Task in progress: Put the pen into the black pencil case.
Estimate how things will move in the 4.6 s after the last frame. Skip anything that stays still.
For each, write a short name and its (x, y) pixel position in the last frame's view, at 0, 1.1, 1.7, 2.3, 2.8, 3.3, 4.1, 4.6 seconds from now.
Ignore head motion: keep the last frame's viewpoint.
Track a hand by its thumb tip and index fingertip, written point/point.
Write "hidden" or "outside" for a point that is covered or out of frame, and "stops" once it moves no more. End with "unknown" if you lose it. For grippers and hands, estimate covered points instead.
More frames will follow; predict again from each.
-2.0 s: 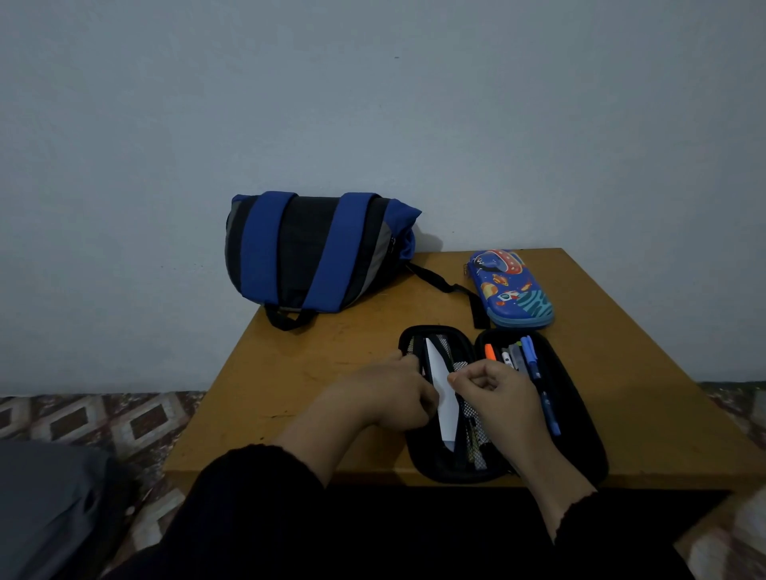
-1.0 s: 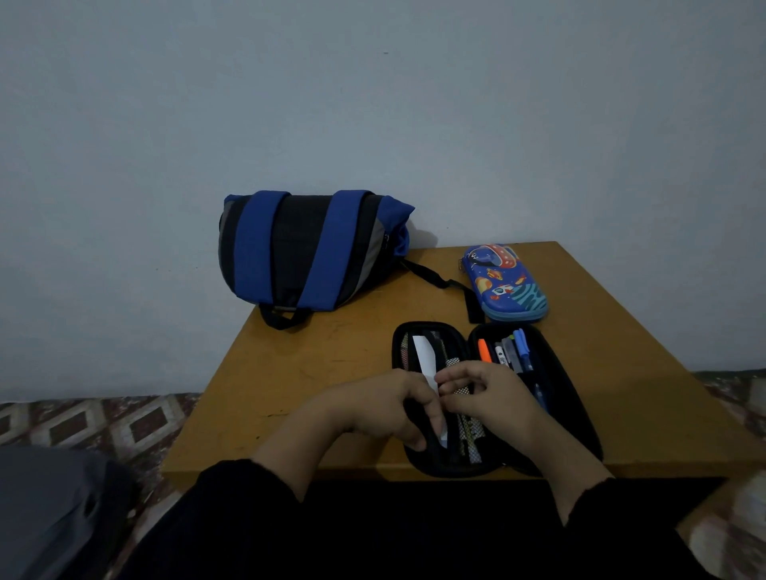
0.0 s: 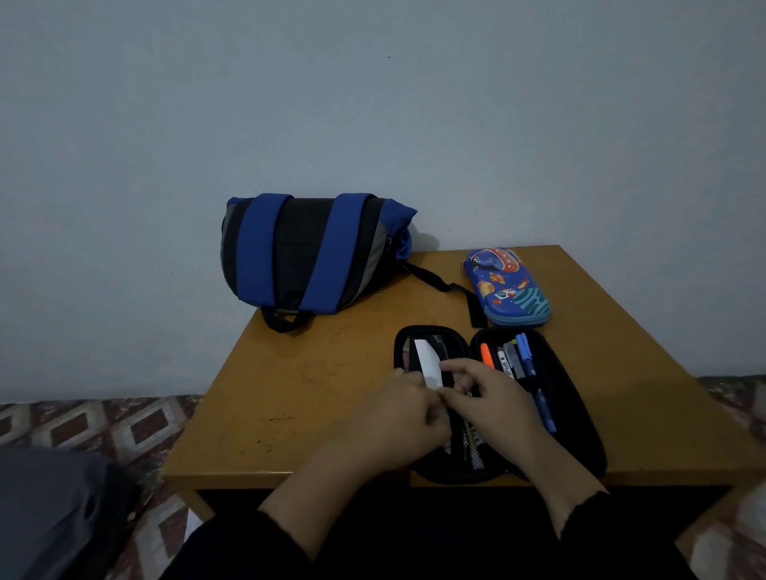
folded white paper: (431, 373) (435, 397) stops
left hand: (447, 416)/(431, 425) (408, 375)/(418, 359) (407, 385)/(419, 352) (413, 382)/(419, 351) (433, 388)/(420, 348) (424, 404)/(425, 353) (403, 376)/(383, 340) (419, 376)/(406, 348)
right hand: (438, 385)/(434, 362) (453, 374)/(451, 354) (430, 342)/(423, 327) (429, 351)/(418, 344) (445, 375)/(442, 363) (445, 401)/(433, 369) (547, 369)/(556, 346) (527, 366)/(552, 375)

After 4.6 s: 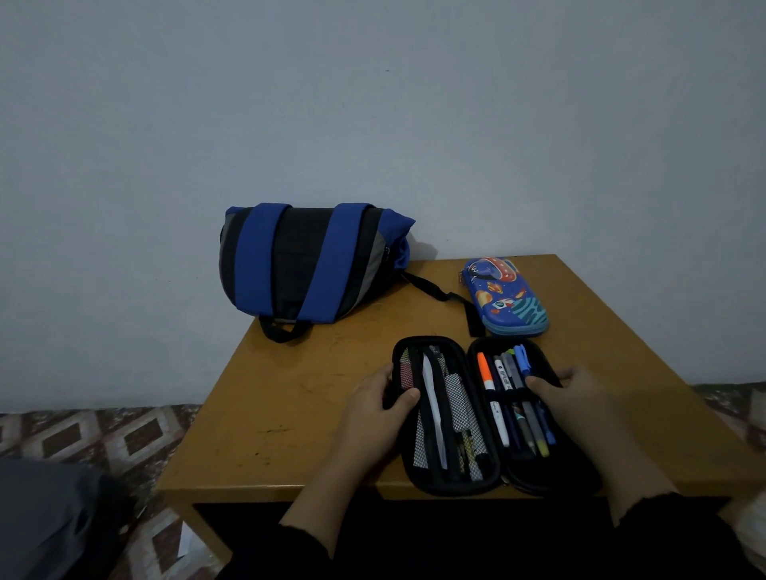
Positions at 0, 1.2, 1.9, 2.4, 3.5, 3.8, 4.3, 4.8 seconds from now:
black dinosaur pencil case: (488, 416) (487, 416) (487, 415) (487, 416) (488, 415) (487, 415) (486, 407) (493, 395)
yellow highlighter pen: hidden hidden (533, 361) (538, 367) (539, 373) (541, 375) (508, 343) (508, 343)
left hand: (418, 387)/(405, 358) (420, 387)/(405, 359) (422, 387)/(407, 358) (418, 388)/(405, 357) (422, 387)/(404, 357) (427, 391)/(411, 362) (428, 386)/(418, 355) (459, 350)/(469, 335)
right hand: (526, 377)/(551, 385) (528, 388)/(529, 378) (532, 369)/(540, 365) (530, 376)/(541, 373) (536, 373)/(540, 358) (544, 365)/(549, 370) (530, 346)/(515, 334) (511, 343)/(503, 324)

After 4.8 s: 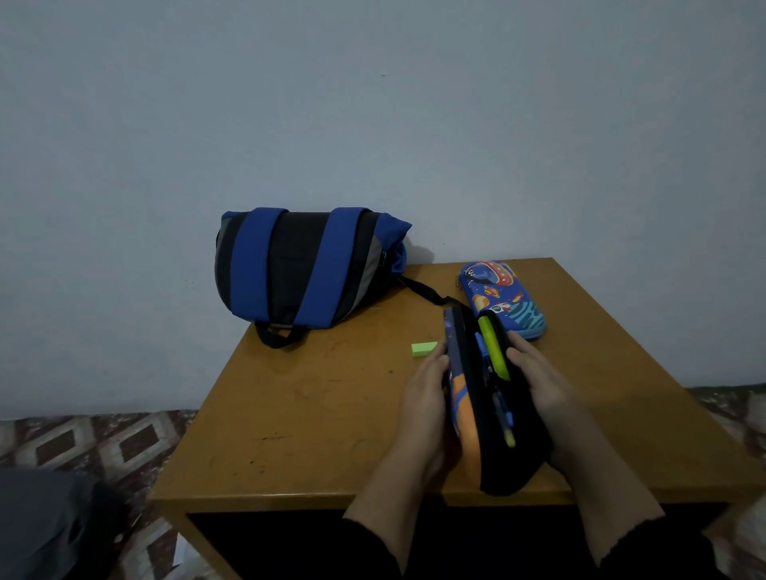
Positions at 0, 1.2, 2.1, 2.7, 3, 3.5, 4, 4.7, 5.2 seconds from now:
black dinosaur pencil case: (491, 401) (466, 405) (491, 417) (479, 423) stops
yellow highlighter pen: (494, 348) (494, 348) (465, 371) (472, 379) (507, 366) (536, 388) stops
small green eraser: (424, 349) hidden hidden hidden hidden hidden hidden (434, 343) (440, 342)
left hand: (456, 356)/(466, 340) (408, 363)/(430, 375) (448, 343)/(434, 334) (466, 341)/(455, 339) (492, 335)/(481, 336) (529, 352)/(514, 352) (507, 354)/(509, 340) (417, 342)/(407, 337) (440, 334)/(418, 330)
right hand: (508, 348)/(500, 329) (485, 347)/(487, 327) (549, 375)/(539, 367) (546, 393)/(541, 382) (550, 388)/(545, 379) (556, 389)/(548, 380) (550, 381)/(543, 379) (555, 377)/(542, 390) (555, 378)/(540, 390)

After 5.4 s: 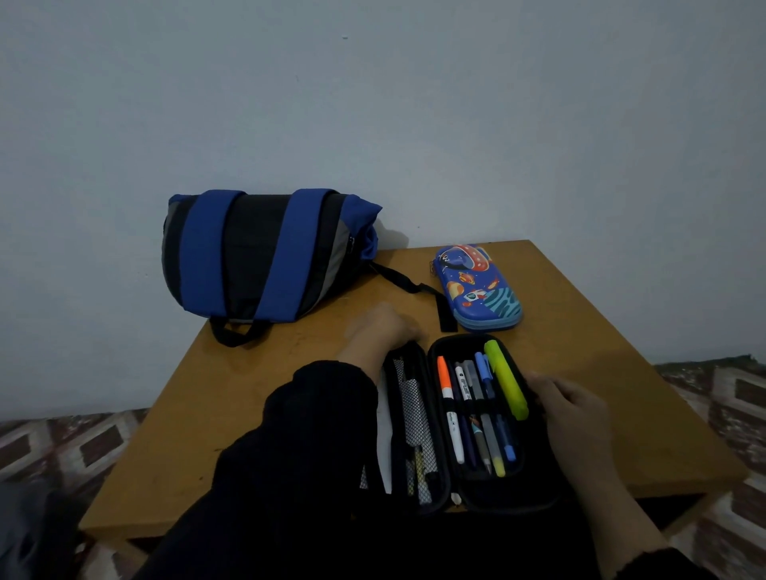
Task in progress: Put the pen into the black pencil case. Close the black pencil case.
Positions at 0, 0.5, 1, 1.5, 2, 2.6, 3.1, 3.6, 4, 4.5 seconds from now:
black dinosaur pencil case: (449, 425) (447, 424) (449, 428) (451, 425) (451, 423) (447, 424) (447, 422) (446, 414) (458, 404) (464, 404)
yellow highlighter pen: (506, 379) (506, 379) (506, 379) (506, 379) (506, 379) (497, 370) (478, 398) (478, 398) (478, 398) hidden
small green eraser: (400, 331) (371, 314) (366, 383) (357, 382) (372, 385) (379, 378) (379, 378) (379, 378) hidden hidden
left hand: (424, 330)/(389, 320) (386, 313)/(382, 302) (384, 376)/(384, 353) (382, 376)/(382, 350) (390, 373)/(383, 359) (351, 364)/(337, 358) (391, 383)/(360, 390) (363, 354)/(376, 343) (413, 339)/(427, 331) (466, 371)/(457, 340)
right hand: (529, 372)/(515, 382) (530, 380)/(521, 372) (400, 378)/(402, 384) (377, 377)/(406, 398) (395, 375)/(407, 400) (487, 354)/(485, 351) (520, 377)/(514, 404) (515, 368)/(499, 356) (502, 359)/(488, 350) (486, 363)/(469, 369)

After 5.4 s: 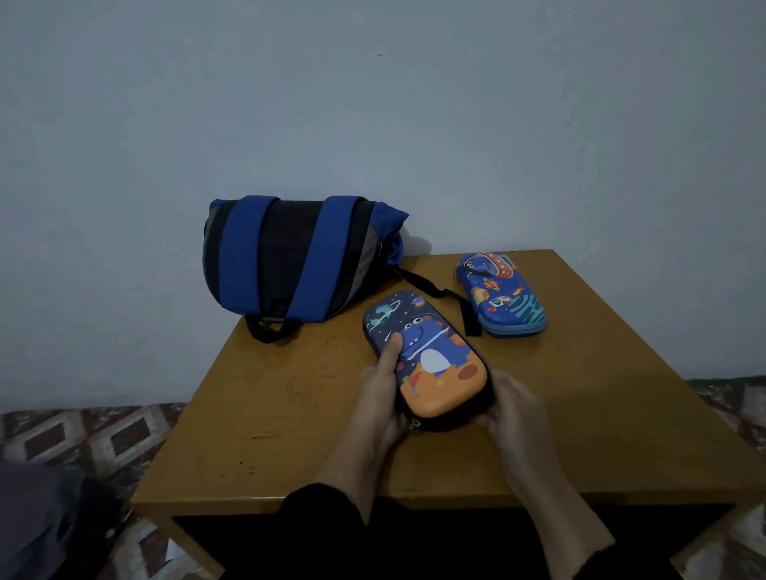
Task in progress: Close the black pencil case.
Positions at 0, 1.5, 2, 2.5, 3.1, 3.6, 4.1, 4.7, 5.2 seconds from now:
black dinosaur pencil case: (427, 359) (430, 356) (426, 355) (454, 388) (456, 395) (454, 372) (487, 406) (502, 402) (502, 393)
left hand: (408, 337)/(418, 348) (406, 340)/(410, 341) (401, 338)/(414, 339) (441, 361)/(447, 352) (444, 370)/(453, 355) (427, 343)/(419, 337) (417, 313)/(429, 316) (403, 317)/(404, 302) (410, 330)/(410, 318)
right hand: (491, 371)/(474, 364) (508, 398)/(512, 390) (503, 378)/(494, 365) (514, 323)/(508, 322) (486, 287)/(481, 287) (448, 324)/(442, 323) (470, 347)/(457, 363) (484, 341)/(473, 351) (486, 334)/(483, 346)

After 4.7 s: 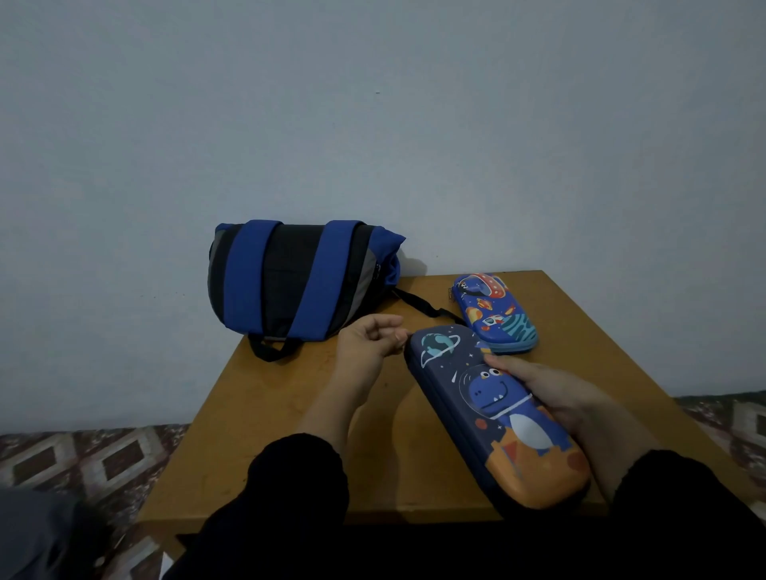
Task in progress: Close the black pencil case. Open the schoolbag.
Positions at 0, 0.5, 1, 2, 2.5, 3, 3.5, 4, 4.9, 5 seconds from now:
black dinosaur pencil case: (497, 416) (496, 408) (477, 384) (560, 305) (560, 317) stops
blue and black schoolbag: (302, 280) (302, 280) (302, 280) (302, 280) (302, 280) (302, 280) (302, 280) (302, 273) (298, 257) (305, 256)
left hand: (402, 335)/(403, 322) (409, 348)/(408, 336) (455, 362)/(448, 360) (409, 352)/(418, 351) (410, 355)/(421, 352) (409, 355)/(421, 351) (394, 345)/(394, 336) (320, 310)/(321, 326) (300, 265)/(281, 242) (296, 255)/(285, 233)
right hand: (479, 358)/(469, 368) (481, 352)/(478, 363) (494, 349)/(482, 347) (575, 306)/(580, 308) (584, 320)/(586, 326) (539, 314)/(538, 297) (440, 359)/(431, 347) (439, 358)/(430, 348) (439, 347)/(442, 332) (427, 337)/(444, 309)

